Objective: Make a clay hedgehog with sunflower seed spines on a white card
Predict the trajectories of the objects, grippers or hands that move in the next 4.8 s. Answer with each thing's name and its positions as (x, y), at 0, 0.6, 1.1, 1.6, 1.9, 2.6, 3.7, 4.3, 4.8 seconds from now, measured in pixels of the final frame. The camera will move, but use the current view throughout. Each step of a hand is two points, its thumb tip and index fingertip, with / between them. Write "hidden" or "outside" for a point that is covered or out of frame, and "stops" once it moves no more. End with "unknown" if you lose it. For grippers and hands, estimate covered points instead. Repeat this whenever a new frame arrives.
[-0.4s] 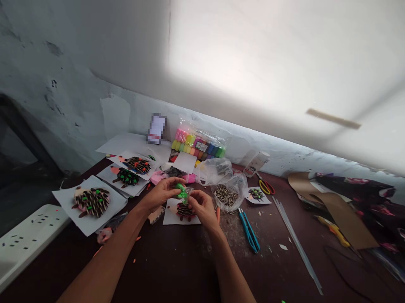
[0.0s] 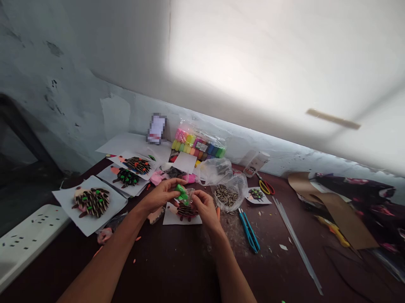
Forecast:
right hand: (190, 194)/(190, 197) (190, 196)/(190, 199) (192, 199)/(185, 197) (186, 202)/(183, 201) (187, 202)/(186, 204) (186, 203)/(189, 205) (189, 199)/(186, 198) (186, 199)/(184, 199) (190, 199)/(186, 199)

